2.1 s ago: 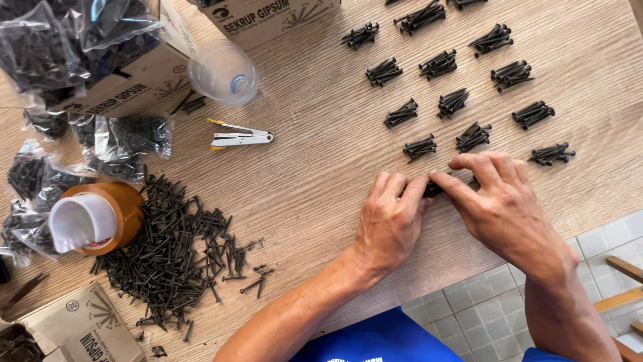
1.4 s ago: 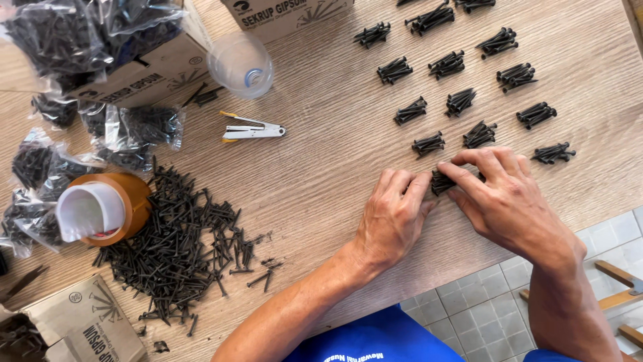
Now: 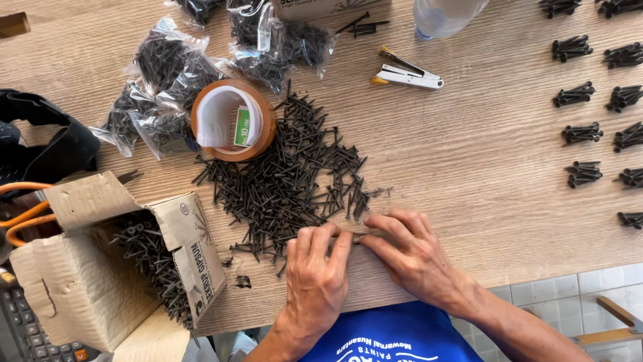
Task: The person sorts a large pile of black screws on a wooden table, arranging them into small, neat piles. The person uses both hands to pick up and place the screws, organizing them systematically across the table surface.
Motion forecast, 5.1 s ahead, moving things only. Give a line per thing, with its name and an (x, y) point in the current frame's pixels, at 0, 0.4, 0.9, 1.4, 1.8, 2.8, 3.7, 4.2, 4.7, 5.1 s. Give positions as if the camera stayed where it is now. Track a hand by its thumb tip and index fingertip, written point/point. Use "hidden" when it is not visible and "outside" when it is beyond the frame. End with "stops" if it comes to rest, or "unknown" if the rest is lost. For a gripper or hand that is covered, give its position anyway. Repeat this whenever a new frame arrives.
small bundle of black screws: hidden (368, 242) (373, 243) (378, 242) (381, 241) (375, 240) (375, 240) (375, 240) (375, 240) (388, 240)
left hand: (339, 238)/(347, 231) (363, 251)/(360, 231) (360, 242)/(365, 238) (372, 245)/(369, 229) (362, 242)/(372, 226) (346, 221)/(341, 214) (357, 208)/(372, 204) (348, 210)/(371, 198) (369, 251)/(351, 212) (373, 241)/(381, 226)
right hand: (374, 246)/(363, 238) (379, 240)/(378, 233) (379, 208)/(384, 203) (388, 238)/(384, 226) (382, 221)/(376, 208) (377, 212)/(366, 200) (395, 216)/(379, 206) (382, 212)/(377, 206) (375, 254)/(378, 203) (398, 244)/(389, 226)

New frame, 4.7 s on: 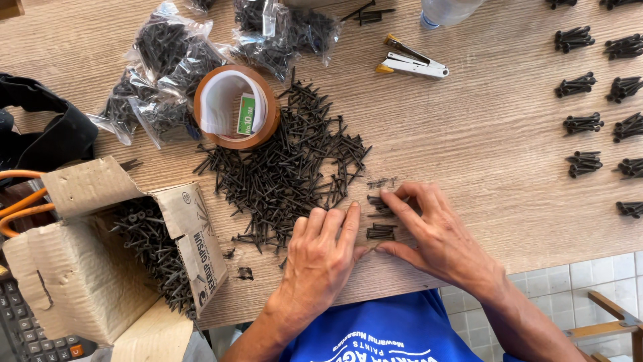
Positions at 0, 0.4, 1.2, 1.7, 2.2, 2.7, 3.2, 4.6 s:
small bundle of black screws: (381, 232) (393, 231) (571, 210) (578, 207) stops
left hand: (374, 242)/(356, 203) (377, 232)/(386, 217) (552, 208)/(561, 202) (563, 201)/(577, 190) (501, 216)/(499, 196) (341, 199)/(345, 182) (350, 201)/(354, 186) (358, 216)/(353, 213)
right hand: (379, 246)/(383, 194) (402, 235)/(393, 217) (576, 215)/(573, 198) (572, 217)/(579, 192) (510, 226)/(519, 208) (375, 174)/(349, 153) (396, 202)/(395, 188) (423, 214)/(423, 204)

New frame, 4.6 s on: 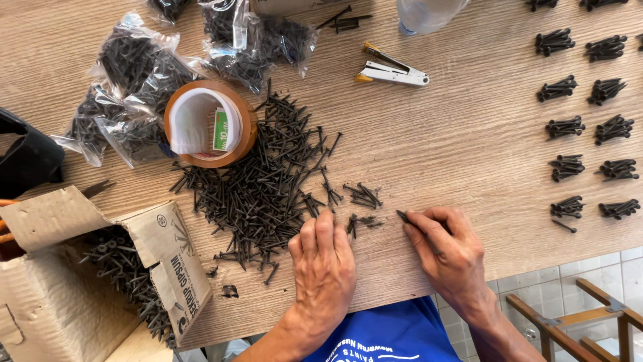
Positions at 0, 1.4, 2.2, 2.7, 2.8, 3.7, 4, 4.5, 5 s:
small bundle of black screws: (363, 208) (352, 254) (371, 249) (365, 255) (364, 254) (362, 253) (364, 251) (373, 247) (455, 194)
left hand: (342, 227)/(337, 225) (362, 250)/(370, 244) (353, 252)/(363, 236) (358, 252)/(367, 243) (355, 253)/(367, 242) (355, 253)/(364, 241) (364, 256)/(355, 229) (358, 251)/(366, 234) (442, 195)/(445, 189)
right hand: (409, 224)/(408, 213) (368, 215)/(369, 216) (386, 259)/(380, 248) (378, 217)/(380, 204) (368, 212)/(370, 188) (372, 216)/(357, 206) (376, 247)/(363, 236) (380, 257)/(372, 241) (472, 206)/(454, 183)

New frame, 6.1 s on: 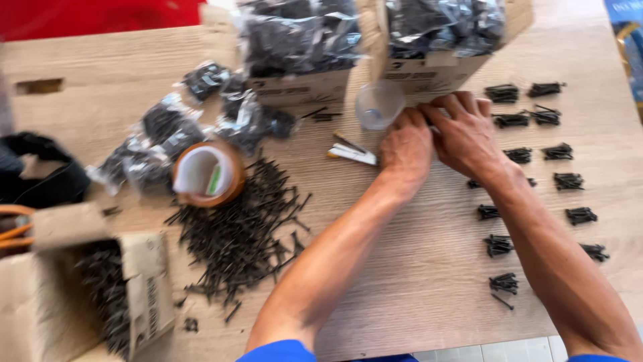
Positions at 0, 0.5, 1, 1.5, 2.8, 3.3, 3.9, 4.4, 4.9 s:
small bundle of black screws: (430, 123) (462, 113) (427, 122) stops
small bundle of black screws: hidden hidden hidden (286, 252) (326, 292) (323, 299) (337, 294) (318, 300) (319, 296)
few loose black screws: hidden hidden hidden hidden hidden hidden hidden (293, 212) (325, 239)
left hand: (419, 126)/(411, 113) (450, 117)/(444, 113) (411, 196)/(417, 165) (275, 250)/(280, 237) (313, 292)/(324, 285) (314, 293)/(325, 286) (323, 300)/(329, 283) (313, 303)/(320, 299) (313, 303)/(322, 296)
right hand: (427, 132)/(422, 110) (454, 129)/(452, 101) (426, 138)/(434, 101) (313, 257)/(293, 242) (335, 305)/(335, 292) (332, 309)/(332, 302) (337, 304)/(334, 279) (302, 227)/(294, 209) (343, 253)/(338, 225)

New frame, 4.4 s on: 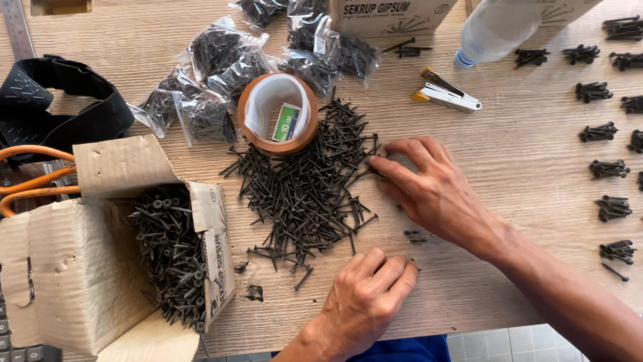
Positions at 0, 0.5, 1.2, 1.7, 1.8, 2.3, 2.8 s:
few loose black screws: (377, 164) (411, 197) (418, 211) (421, 226) (421, 226) (425, 223) (420, 253)
left hand: (406, 272)/(412, 266) (404, 271)/(411, 263) (402, 269)/(412, 262) (401, 269)/(410, 264) (401, 269)/(411, 263) (403, 270)/(413, 264) (403, 269)/(416, 243)
right hand: (381, 184)/(372, 162) (428, 216)/(423, 182) (426, 229)/(417, 197) (386, 191)/(388, 184) (397, 181)/(403, 176) (420, 214)/(420, 204) (420, 264)/(412, 248)

